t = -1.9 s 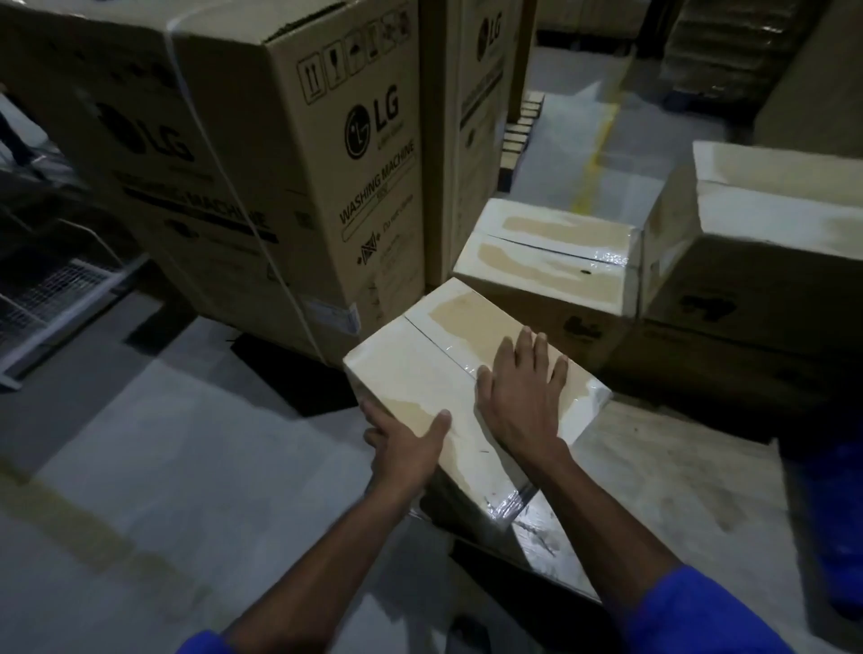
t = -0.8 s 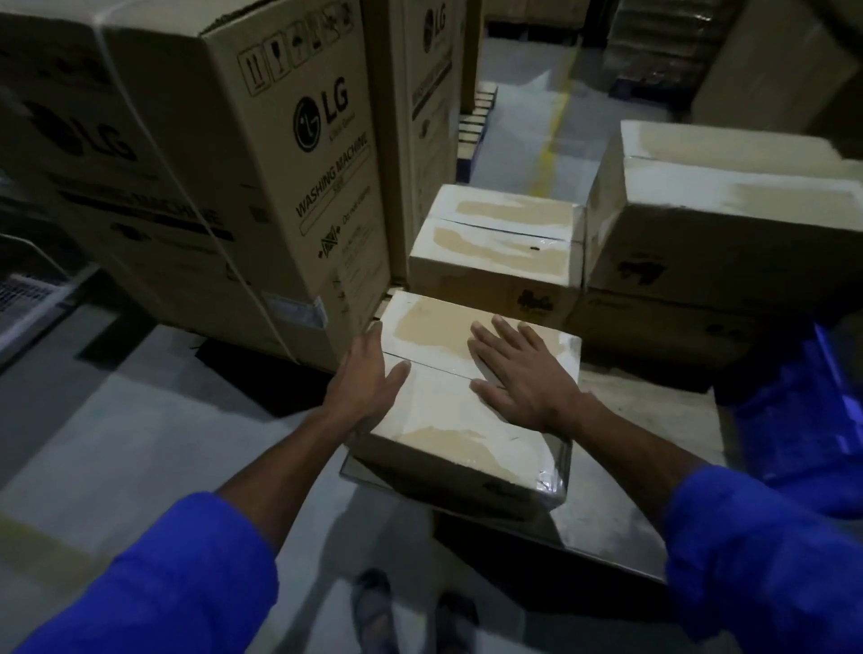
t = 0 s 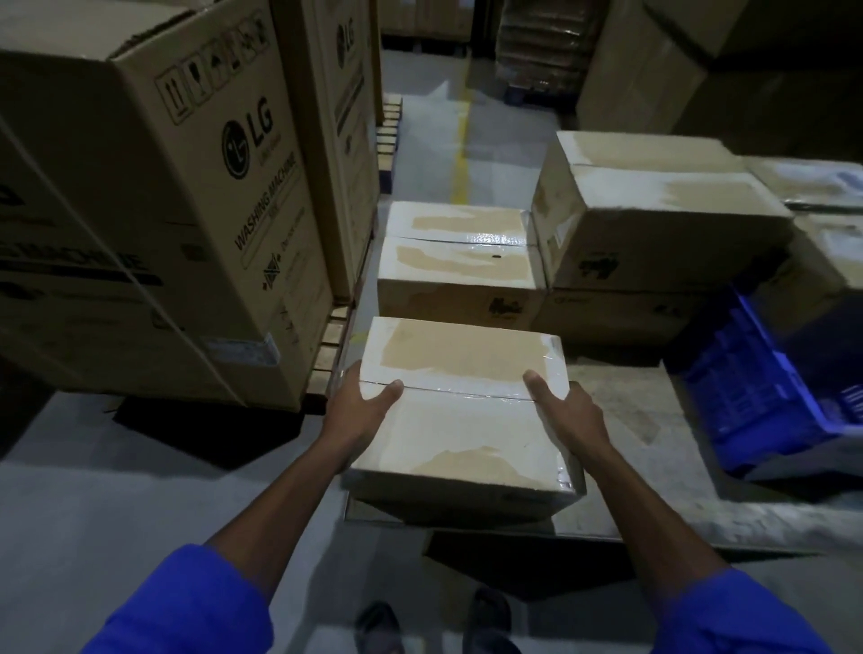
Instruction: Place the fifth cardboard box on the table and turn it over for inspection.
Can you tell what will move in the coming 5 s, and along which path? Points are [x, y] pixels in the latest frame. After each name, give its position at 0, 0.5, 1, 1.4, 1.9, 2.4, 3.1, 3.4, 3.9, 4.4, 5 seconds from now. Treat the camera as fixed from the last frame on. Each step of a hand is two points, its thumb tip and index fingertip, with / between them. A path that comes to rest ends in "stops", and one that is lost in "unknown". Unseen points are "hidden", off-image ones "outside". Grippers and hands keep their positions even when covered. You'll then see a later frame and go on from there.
taped PICO cardboard box: [462, 418] [475, 377] [484, 379] [480, 374] [489, 382] [488, 399] [477, 392] [481, 373] [494, 374] [484, 369] [511, 337]
left hand: [400, 379]/[381, 364] [393, 323]/[366, 327] [378, 304]/[395, 326] [392, 316]/[378, 316] [377, 293]/[376, 306] [386, 368]/[400, 353] [403, 367]/[388, 349] [397, 333]/[377, 317] [355, 304]/[393, 336] [405, 337]/[375, 332] [415, 322]/[405, 340]
right hand: [529, 370]/[546, 385] [594, 320]/[572, 337] [614, 326]/[573, 350] [590, 335]/[562, 345] [622, 324]/[569, 340] [596, 365]/[577, 364] [558, 379]/[552, 385] [608, 345]/[570, 359] [634, 348]/[584, 357] [571, 387]/[561, 383] [660, 325]/[611, 335]

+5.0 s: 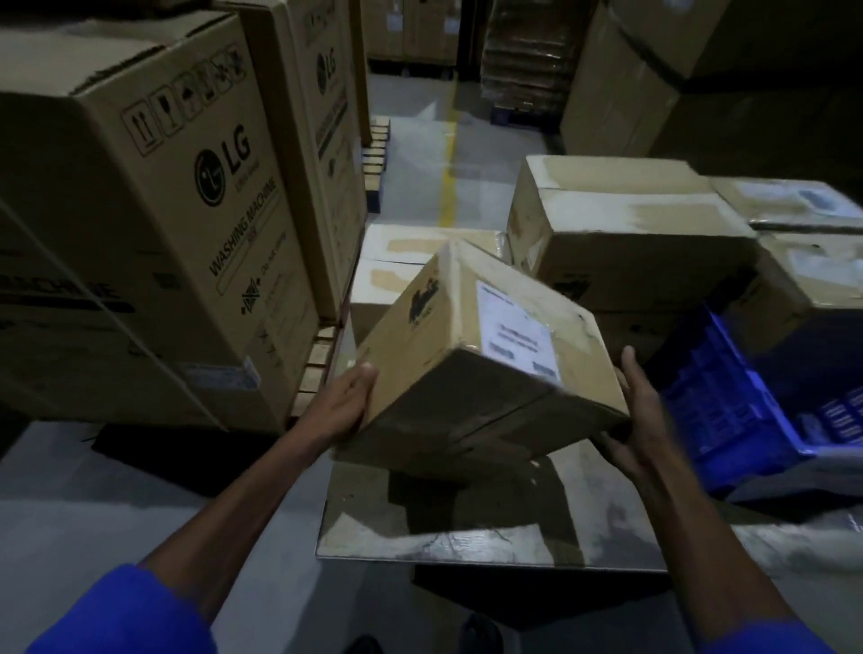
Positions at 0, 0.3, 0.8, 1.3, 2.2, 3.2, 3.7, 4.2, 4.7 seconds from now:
taped PICO cardboard box: [479, 364] [469, 377] [466, 383] [402, 356] [465, 381] [453, 354] [456, 375] [424, 363] [425, 371]
left hand: [377, 352]/[374, 368] [361, 304]/[408, 336] [406, 360]/[399, 349] [306, 340]/[308, 320] [377, 353]/[370, 359] [349, 292]/[372, 324] [397, 347]/[355, 331] [341, 335]/[318, 295] [306, 340]/[318, 345]
right hand: [626, 350]/[579, 360] [593, 329]/[557, 344] [573, 364]/[554, 339] [517, 388]/[504, 412] [599, 362]/[574, 366] [557, 334]/[564, 329] [534, 370]/[549, 328] [511, 397]/[505, 418] [538, 373]/[532, 361]

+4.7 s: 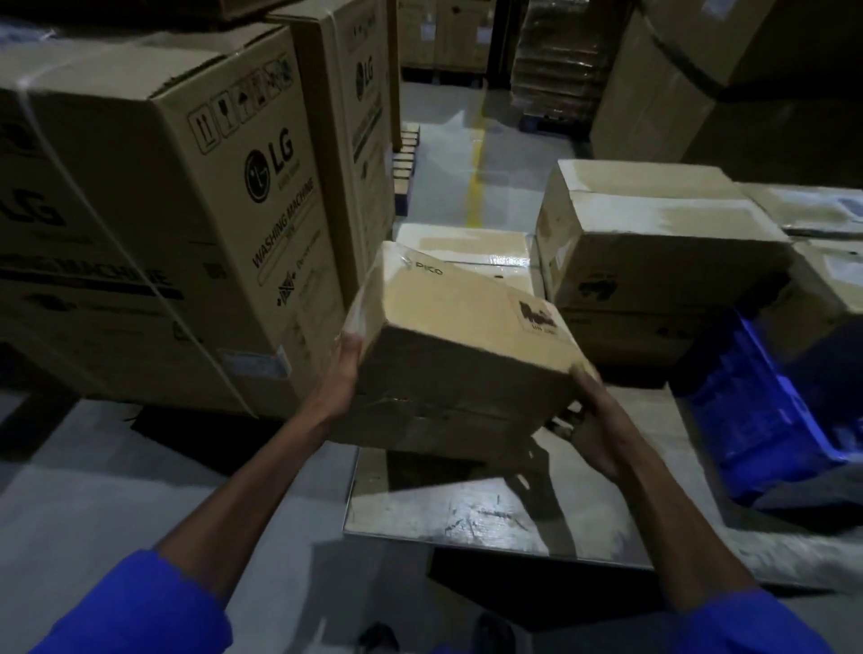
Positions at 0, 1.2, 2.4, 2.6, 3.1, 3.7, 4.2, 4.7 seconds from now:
taped PICO cardboard box: [456, 357] [474, 406] [474, 402] [474, 399] [486, 381] stops
left hand: [349, 322]/[355, 330] [415, 379]/[393, 371] [429, 377]/[398, 372] [427, 377]/[400, 367] [381, 317]/[406, 336] [437, 353]/[420, 340] [442, 353]/[410, 335] [442, 348]/[405, 334]
right hand: [566, 363]/[559, 354] [540, 373]/[556, 381] [519, 382]/[550, 373] [526, 375]/[541, 373] [618, 351]/[578, 369] [533, 362]/[565, 346] stops

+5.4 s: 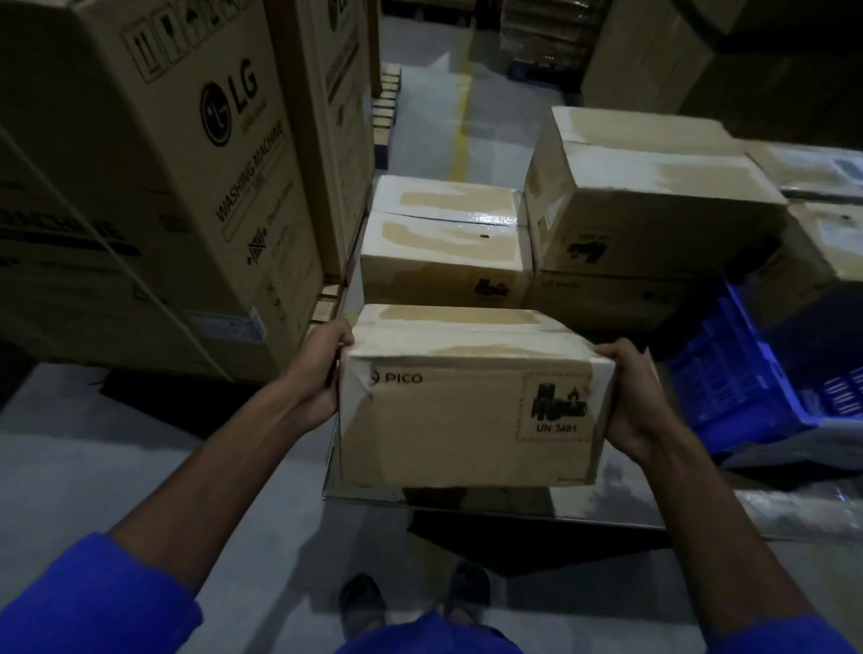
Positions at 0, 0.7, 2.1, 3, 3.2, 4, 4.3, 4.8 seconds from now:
taped PICO cardboard box: [472, 396] [466, 391] [465, 377] [470, 354] [469, 354] [468, 349] [467, 349] [468, 355]
left hand: [356, 345]/[377, 342] [386, 355]/[372, 345] [408, 349]/[390, 335] [387, 306]/[366, 305] [414, 325]/[386, 313] [427, 321]/[387, 309] [416, 329]/[395, 313] [412, 324]/[399, 316]
right hand: [596, 351]/[573, 360] [552, 371]/[561, 369] [522, 369]/[529, 357] [589, 312]/[566, 324] [528, 321]/[558, 314] [520, 333]/[567, 305] [518, 333]/[565, 304] [534, 320]/[561, 313]

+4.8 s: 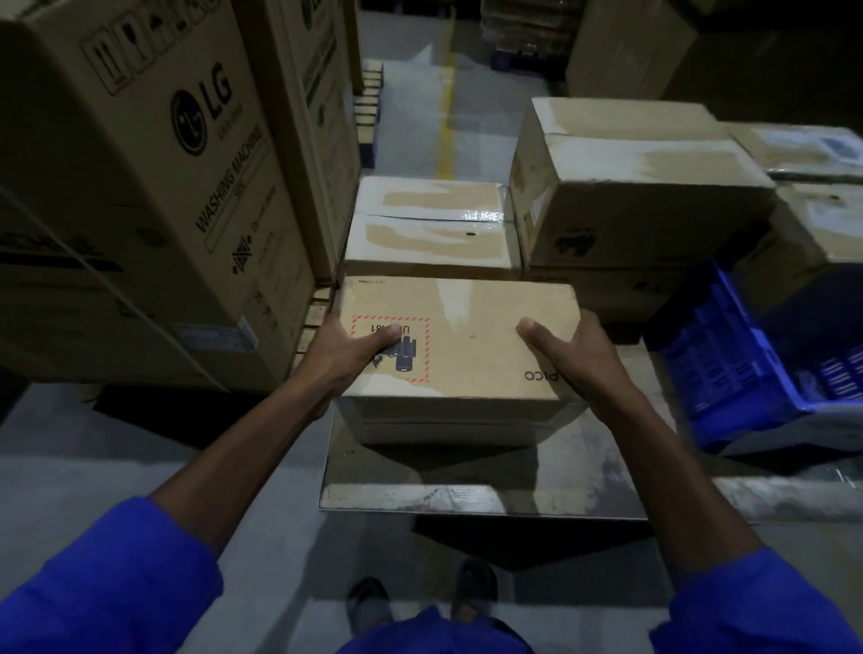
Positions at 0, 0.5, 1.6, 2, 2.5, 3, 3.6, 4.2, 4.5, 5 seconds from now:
taped PICO cardboard box: [458, 359] [471, 394] [458, 386] [458, 384] [480, 363] [481, 364] [490, 338] [452, 350] [454, 345] [452, 342]
left hand: [399, 329]/[386, 322] [369, 343]/[351, 348] [397, 368]/[361, 358] [394, 365]/[373, 354] [336, 286]/[376, 316] [351, 308]/[360, 319] [386, 325]/[397, 344] [383, 282]/[384, 292] [414, 295]/[400, 300] [407, 293]/[393, 294]
right hand: [523, 320]/[551, 309] [609, 344]/[573, 349] [510, 376]/[544, 359] [529, 350]/[535, 356] [608, 336]/[591, 334] [578, 367]/[564, 388] [603, 313]/[597, 321] [512, 289]/[536, 288] [499, 307]/[547, 292] [497, 305]/[543, 287]

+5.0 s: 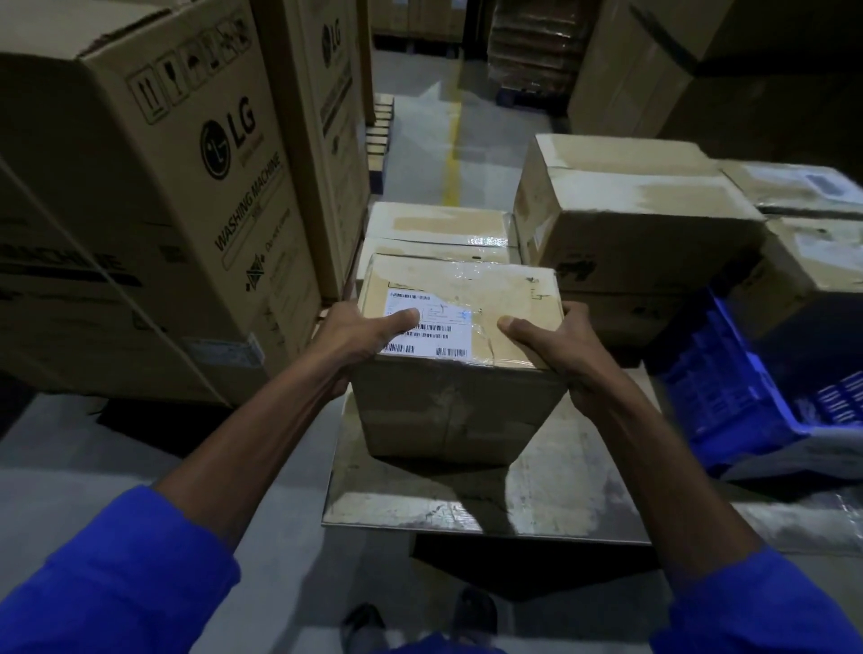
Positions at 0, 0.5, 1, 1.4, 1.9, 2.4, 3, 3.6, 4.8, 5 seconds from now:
taped PICO cardboard box: [458, 359] [412, 346] [495, 349] [477, 361] [457, 323] [462, 346] [461, 346] [462, 345] [507, 397] [498, 406]
left hand: [417, 311]/[403, 312] [350, 302]/[321, 282] [386, 307]/[401, 336] [397, 320]/[387, 340] [335, 332]/[342, 333] [389, 280]/[393, 303] [415, 299]/[397, 302] [417, 297]/[402, 298] [348, 338]/[402, 365] [377, 343]/[407, 365]
right hand: [502, 324]/[545, 309] [509, 389]/[496, 412] [632, 354]/[610, 358] [591, 363]/[577, 361] [586, 328]/[551, 338] [537, 295]/[542, 302] [514, 306]/[551, 297] [514, 311]/[553, 296] [647, 352]/[645, 339] [622, 344]/[621, 335]

